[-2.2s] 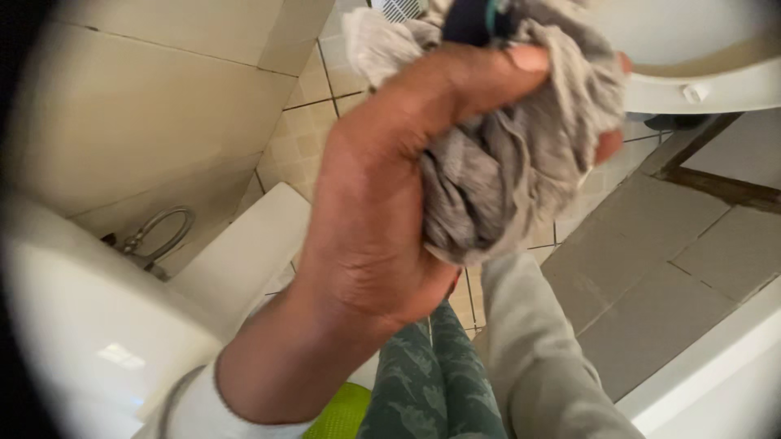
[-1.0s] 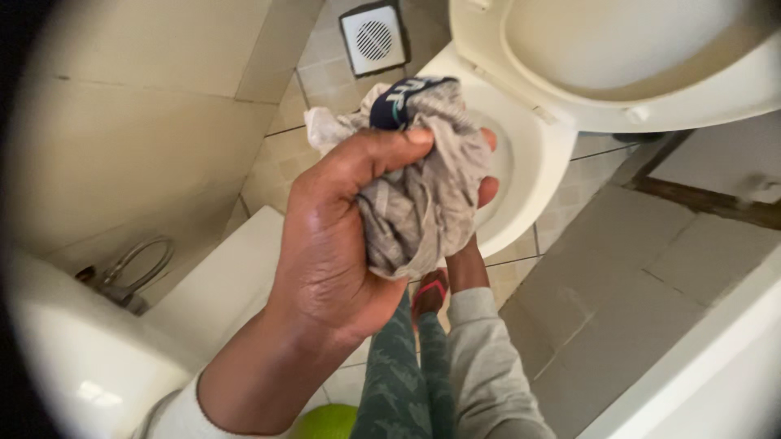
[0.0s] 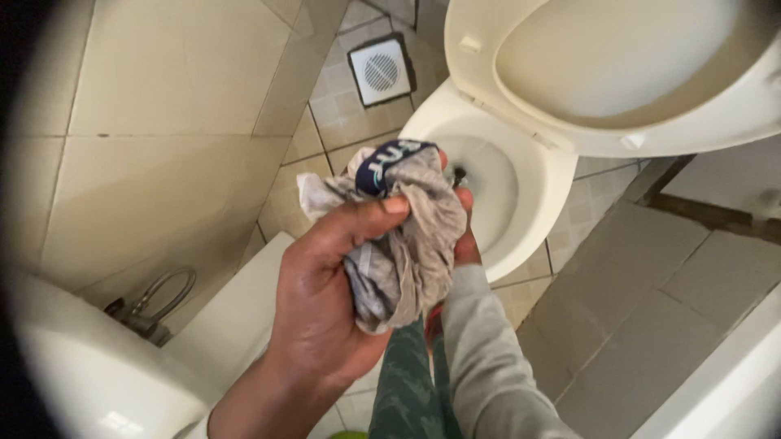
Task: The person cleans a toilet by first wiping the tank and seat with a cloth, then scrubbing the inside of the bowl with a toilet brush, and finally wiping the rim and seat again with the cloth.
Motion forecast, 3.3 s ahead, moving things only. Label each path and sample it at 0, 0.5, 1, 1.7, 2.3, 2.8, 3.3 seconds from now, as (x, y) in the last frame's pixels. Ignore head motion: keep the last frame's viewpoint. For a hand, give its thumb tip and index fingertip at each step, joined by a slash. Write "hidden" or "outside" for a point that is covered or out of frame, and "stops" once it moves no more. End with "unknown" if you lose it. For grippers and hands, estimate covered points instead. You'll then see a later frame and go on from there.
grey cloth with navy band: (397, 232) (408, 235) (427, 241) (410, 279) (467, 282) (571, 163) (417, 276)
toilet brush with black handle: (459, 178) (449, 223) (444, 250) (454, 250) (448, 220) stops
left hand: (387, 209)/(431, 177) (403, 213)/(446, 189) (426, 212)/(461, 194) (411, 255)/(426, 247) (481, 272)/(466, 229) (428, 191)/(396, 168) (368, 234)/(350, 222)
right hand: (400, 194)/(384, 167) (453, 223)/(449, 214) (503, 300)/(499, 293) (474, 312)/(473, 300) (497, 305)/(479, 269) (585, 168)/(588, 152) (423, 283)/(423, 276)

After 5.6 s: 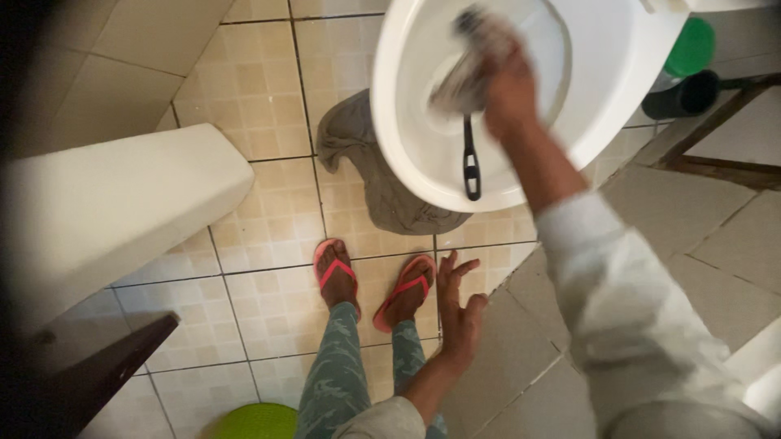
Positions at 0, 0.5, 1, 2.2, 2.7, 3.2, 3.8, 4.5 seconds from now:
grey cloth with navy band: (470, 67) (445, 167) (551, 52) (563, 85) (456, 145) (406, 37) (517, 190) (488, 207)
left hand: (481, 299)/(474, 265) (483, 300)/(478, 267) (478, 303)/(479, 274) (475, 300)/(474, 272) (481, 301)/(480, 272) (478, 292)/(468, 269) (470, 300)/(470, 273) (455, 300)/(455, 275)
right hand: (508, 32)/(494, 20) (439, 170)/(423, 148) (555, 75)/(558, 57) (567, 91)/(571, 85) (469, 121)/(452, 117) (375, 49)/(421, 5) (489, 228)/(506, 184) (496, 217)/(481, 194)

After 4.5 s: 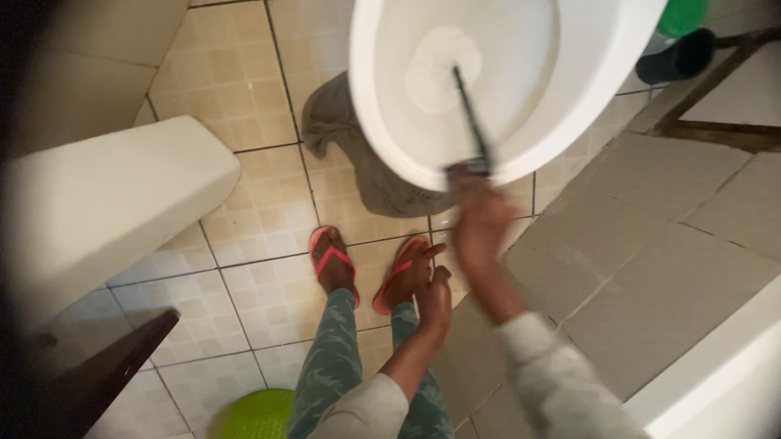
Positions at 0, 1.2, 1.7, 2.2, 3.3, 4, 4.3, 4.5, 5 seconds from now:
grey cloth with navy band: (466, 178) hidden (554, 89) (591, 121) (505, 137) (492, 202) (642, 40) outside (459, 165)
left hand: (445, 274)/(444, 249) (470, 283)/(482, 272) (339, 181)/(325, 157) outside outside outside (368, 7)/outside (367, 7)/outside (363, 4)/outside

